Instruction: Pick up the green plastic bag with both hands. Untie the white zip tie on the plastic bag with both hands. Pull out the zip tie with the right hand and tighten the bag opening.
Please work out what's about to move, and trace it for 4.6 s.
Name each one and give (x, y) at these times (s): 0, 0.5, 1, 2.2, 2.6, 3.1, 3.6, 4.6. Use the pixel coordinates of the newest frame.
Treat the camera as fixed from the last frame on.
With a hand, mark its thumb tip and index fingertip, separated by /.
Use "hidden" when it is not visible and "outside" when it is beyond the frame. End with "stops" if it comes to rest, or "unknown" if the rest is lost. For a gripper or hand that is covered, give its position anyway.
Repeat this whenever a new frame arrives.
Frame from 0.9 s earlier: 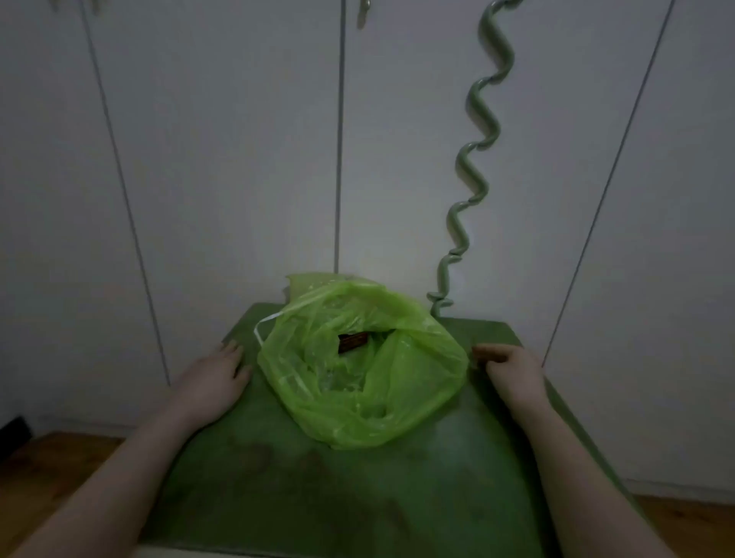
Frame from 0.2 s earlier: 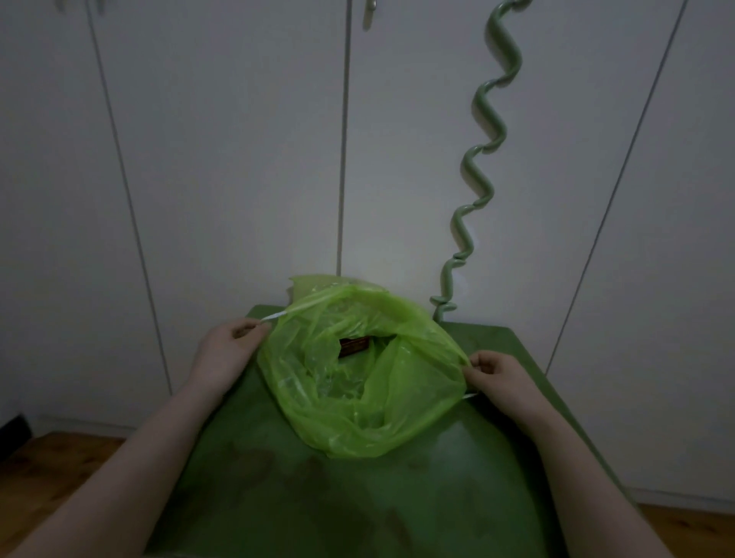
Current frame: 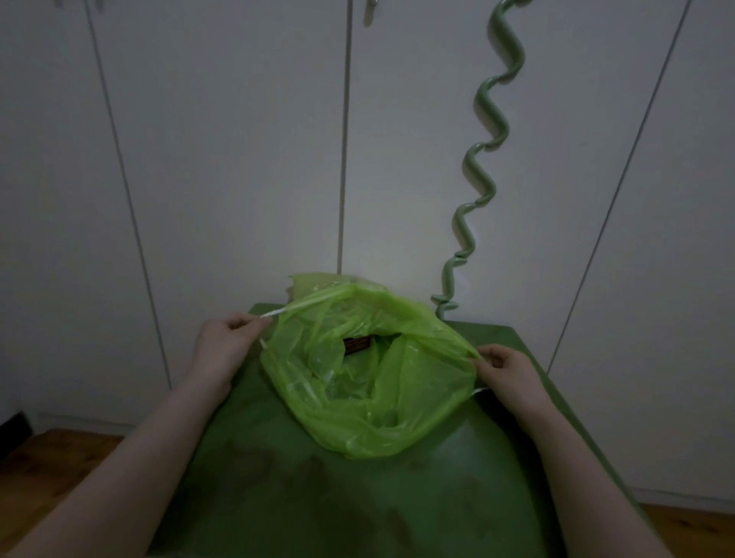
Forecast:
green plastic bag: (365, 368) (359, 351) (369, 384) (365, 384) (368, 393) (371, 386) (368, 367) (368, 355)
white drawstring tie: (271, 314) (252, 297) (381, 326) hidden (374, 336) (377, 343) (386, 326) (401, 312)
left hand: (270, 317)/(269, 327) (251, 266)/(261, 262) (384, 327)/(389, 316) (400, 377)/(410, 303) (407, 380)/(407, 338) (410, 364)/(395, 374) (406, 373)/(396, 368) (407, 378)/(396, 376)
right hand: (465, 363)/(465, 363) (474, 324)/(476, 314) (389, 315)/(389, 316) (376, 348)/(372, 351) (369, 342)/(366, 346) (375, 314)/(374, 319) (392, 287)/(393, 291) (429, 236)/(424, 246)

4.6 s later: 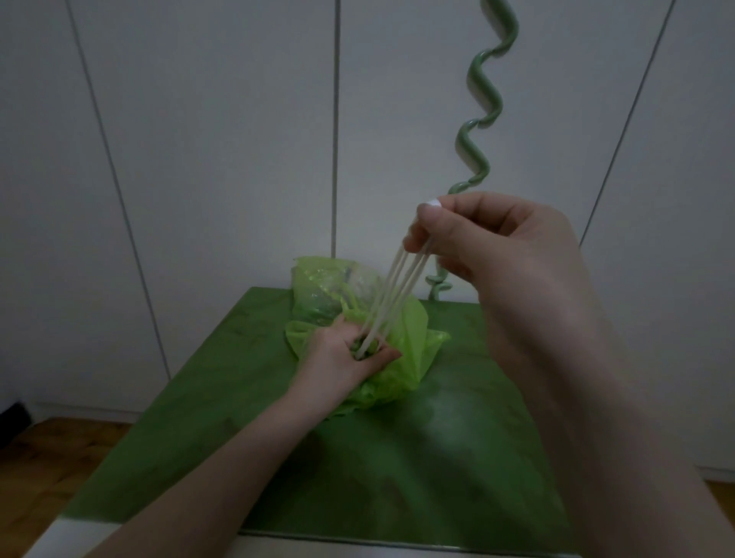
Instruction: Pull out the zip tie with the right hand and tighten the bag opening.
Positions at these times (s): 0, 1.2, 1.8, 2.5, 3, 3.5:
green plastic bag: (363, 334) (358, 323) hidden hidden (342, 316) (345, 320)
white drawstring tie: (394, 288) (411, 258) hidden hidden (480, 253) (484, 349)
left hand: (401, 354)/(390, 352) (348, 358)/(347, 349) unknown
right hand: (420, 207)/(415, 218) (436, 184)/(427, 190) unknown

